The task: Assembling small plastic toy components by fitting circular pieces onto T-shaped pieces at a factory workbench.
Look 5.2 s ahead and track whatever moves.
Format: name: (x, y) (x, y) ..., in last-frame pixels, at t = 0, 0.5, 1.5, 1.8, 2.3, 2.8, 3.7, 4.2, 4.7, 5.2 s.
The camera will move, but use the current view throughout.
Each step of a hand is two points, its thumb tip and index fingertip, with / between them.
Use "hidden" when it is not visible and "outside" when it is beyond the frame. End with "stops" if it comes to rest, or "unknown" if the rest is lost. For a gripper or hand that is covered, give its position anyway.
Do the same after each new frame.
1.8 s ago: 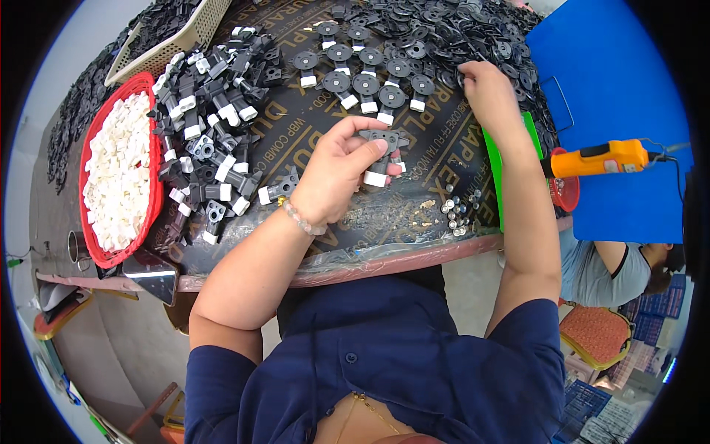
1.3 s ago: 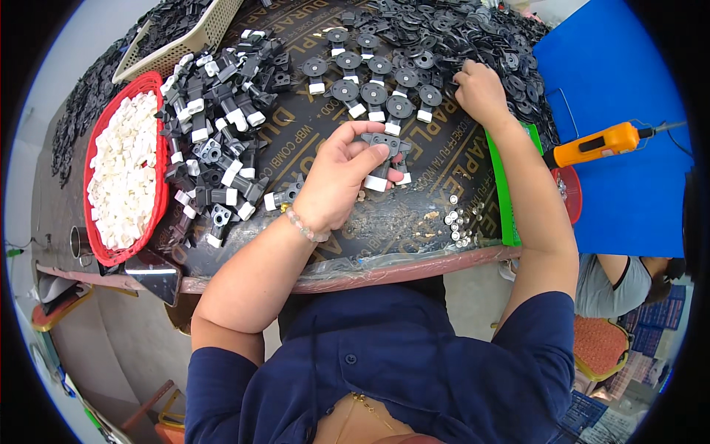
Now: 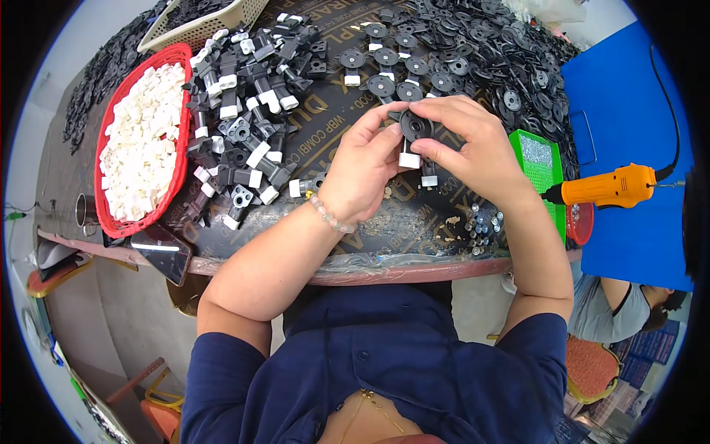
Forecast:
black T-shaped piece with white tip: (409, 143) (368, 103) (356, 105) stops
black round disc: (416, 123) (370, 87) (351, 90) stops
black T-shaped piece with white tip: (309, 185) (309, 185) (408, 155) (435, 148) (425, 146) (429, 166) (416, 157) (405, 156) (410, 161) (413, 164)
black round disc: hidden hidden hidden hidden hidden hidden (483, 146) (480, 153) (417, 143) (419, 146)
small silver metal nut: hidden hidden hidden hidden hidden (432, 165) (419, 151) hidden hidden hidden
left hand: (397, 125)/(410, 109) (444, 200)/(466, 168) (425, 156)/(425, 103) (426, 158)/(439, 143) (419, 159)/(419, 126) (426, 180)/(432, 145) (419, 163)/(417, 131) (415, 148)/(407, 129) (392, 126)/(414, 126) (393, 127)/(417, 125)
right hand: (421, 147)/(416, 109) (374, 101)/(368, 69) (417, 173)/(399, 138) (487, 192)/(485, 164) (473, 193)/(476, 190) (467, 145)/(459, 134) (490, 155)/(488, 143) (483, 166)/(479, 142) (427, 163)/(420, 122) (428, 168)/(415, 128)

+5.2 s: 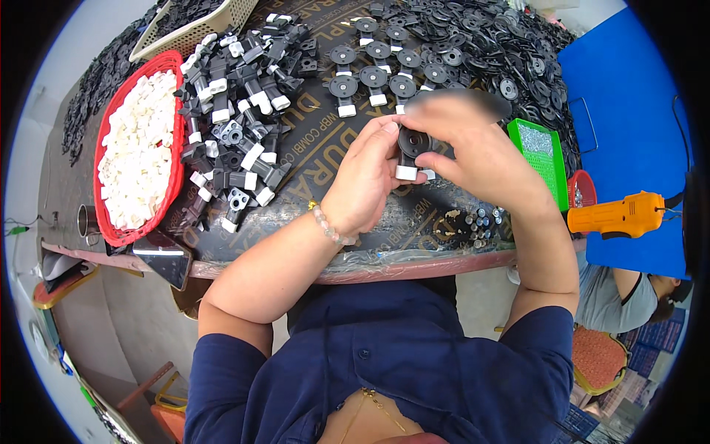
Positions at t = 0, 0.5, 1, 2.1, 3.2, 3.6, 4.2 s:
black T-shaped piece with white tip: (408, 159) (455, 141) hidden (452, 135) stops
black round disc: (414, 140) hidden hidden (456, 120) stops
black T-shaped piece with white tip: hidden hidden (424, 153) (421, 160) (427, 173) (417, 169) (416, 151)
small silver metal nut: hidden hidden hidden hidden (428, 164) (421, 160) (415, 143)
left hand: (386, 122)/(411, 119) (416, 140)/(435, 147) (444, 211)/(442, 215) (423, 161)/(425, 135) (429, 170)/(436, 147) (422, 156)/(429, 146) (399, 133)/(419, 127)
right hand: (424, 162)/(409, 122) (467, 145)/(459, 116) (429, 155)/(421, 128) (491, 203)/(492, 201) (486, 112)/(482, 101) (491, 99)/(500, 86) (510, 80)/(505, 85)

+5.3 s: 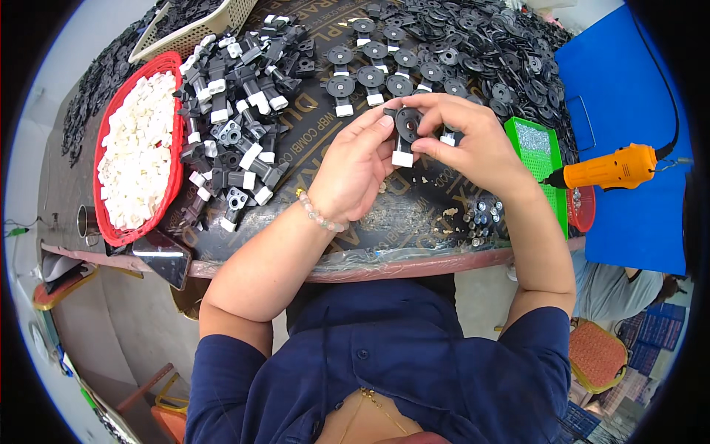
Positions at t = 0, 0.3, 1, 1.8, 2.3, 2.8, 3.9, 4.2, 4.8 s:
black T-shaped piece with white tip: (403, 142) (408, 152) hidden hidden (395, 129) stops
black round disc: (408, 122) (411, 137) (403, 124) (395, 111) stops
black T-shaped piece with white tip: hidden hidden hidden (443, 153) (413, 156) (419, 157) (409, 162) (407, 156) (405, 144)
small silver metal nut: hidden hidden hidden hidden hidden (474, 184) hidden hidden (408, 137)
left hand: (387, 117)/(405, 103) (367, 109)/(360, 81) (459, 257)/(473, 244) (431, 174)/(432, 123) (420, 155)/(419, 131) (422, 160)/(420, 129) (420, 153)/(419, 140) (411, 143)/(414, 130) (395, 132)/(406, 119)
right hand: (424, 145)/(428, 128) (419, 150)/(409, 124) (353, 149)/(343, 123) (471, 161)/(464, 154) (482, 208)/(485, 204) (477, 188)/(480, 184) (490, 105)/(491, 91) (480, 112)/(476, 98) (485, 130)/(486, 116)

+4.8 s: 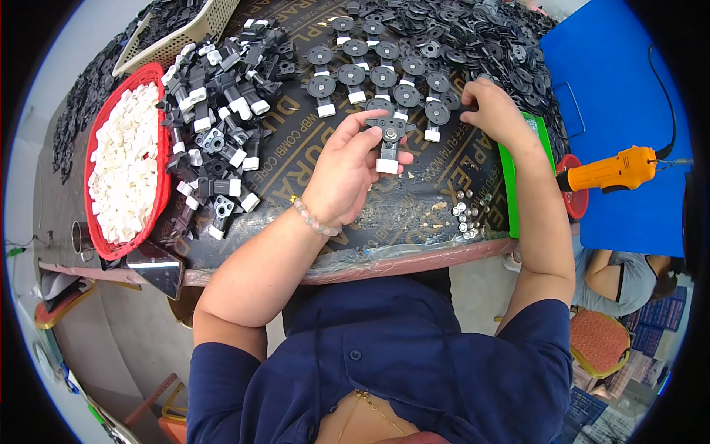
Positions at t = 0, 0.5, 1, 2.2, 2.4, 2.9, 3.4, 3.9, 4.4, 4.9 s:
black T-shaped piece with white tip: (389, 141) (392, 139) (387, 147) (356, 127) (345, 132) (349, 129) hidden hidden hidden hidden
black round disc: (451, 101) (469, 100) (391, 126) (357, 111) (339, 119) (341, 111) stops
black T-shaped piece with white tip: hidden hidden hidden hidden hidden (261, 190) (381, 133) (366, 123) (353, 115) (402, 138)
left hand: (377, 129)/(388, 115) (378, 128)/(389, 113) (373, 126)/(386, 107) (328, 101)/(325, 64) (399, 174)/(415, 141) (433, 267)/(455, 251) (396, 147)/(394, 122) (358, 136)/(355, 132) (355, 123)/(357, 107) (395, 154)/(399, 143)
right hand: (471, 121)/(472, 108) (464, 111)/(464, 96) (405, 147)/(392, 109) (360, 126)/(342, 103) (340, 132)/(321, 111) (268, 200)/(269, 188) (390, 145)/(389, 127) (389, 139)/(381, 107) (392, 143)/(386, 109) (474, 194)/(473, 188)

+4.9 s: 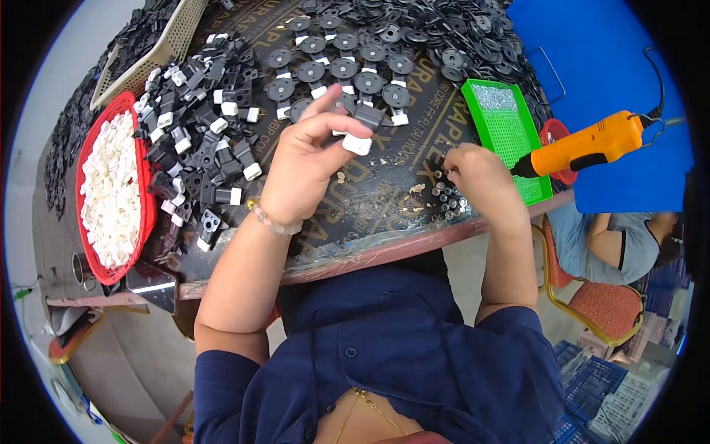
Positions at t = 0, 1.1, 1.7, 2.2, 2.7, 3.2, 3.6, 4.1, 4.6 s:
black T-shaped piece with white tip: (364, 125) (338, 129) (351, 135) (336, 134) (335, 122) (333, 125) (341, 134) (436, 89) (419, 97)
black round disc: hidden hidden hidden (452, 62) (366, 63) (331, 103) (342, 114) (442, 74) (423, 83)
small silver metal nut: hidden (360, 91) (351, 121) (343, 118) (336, 116) hidden hidden hidden hidden
left hand: (359, 143)/(362, 132) (344, 117)/(349, 104) (336, 112)/(358, 106) (344, 120)/(342, 108) (320, 109)/(334, 96) (312, 106)/(327, 89) (323, 112)/(337, 97) (339, 115)/(355, 103) (402, 225)/(438, 205)
right hand: (454, 172)/(453, 167) (369, 82)/(375, 84) (359, 118)/(359, 113) (456, 71)/(458, 66) (383, 77)/(376, 70) (348, 124)/(334, 85) (360, 132)/(336, 96) (445, 83)/(443, 56) (319, 133)/(297, 103)

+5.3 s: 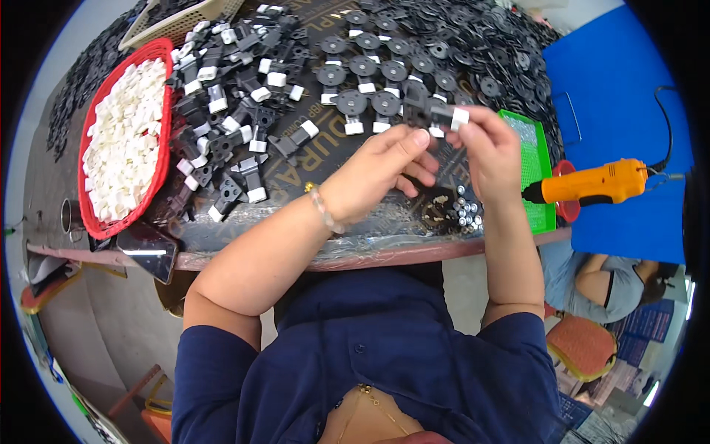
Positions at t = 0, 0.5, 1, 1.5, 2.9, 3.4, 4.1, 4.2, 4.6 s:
black T-shaped piece with white tip: (433, 111) (397, 140) (417, 162) (405, 160) (462, 122) (472, 134) (475, 136) stops
black round disc: hidden hidden hidden (484, 84) (470, 107) (477, 123) (480, 124) stops
black T-shaped piece with white tip: (295, 139) (295, 139) (295, 139) (295, 139) (295, 139) (295, 139) (410, 86) (424, 114) (401, 138)
small silver metal nut: hidden (459, 190) (424, 153) (410, 153) hidden hidden hidden hidden hidden
left hand: (420, 132)/(437, 149) (404, 129)/(404, 116) (419, 170)/(420, 138) (413, 154)/(407, 136) (384, 115)/(400, 108) (429, 158)/(444, 158) (429, 148)/(436, 153) (414, 128)/(408, 110) (395, 125)/(394, 114)
right hand: (458, 126)/(447, 113) (464, 192)/(466, 186) (434, 156)/(434, 153) (486, 93)/(494, 83) (460, 114)/(472, 86) (467, 124)/(481, 103) (430, 95)/(423, 85) (444, 127)/(436, 119) (459, 215)/(462, 206)

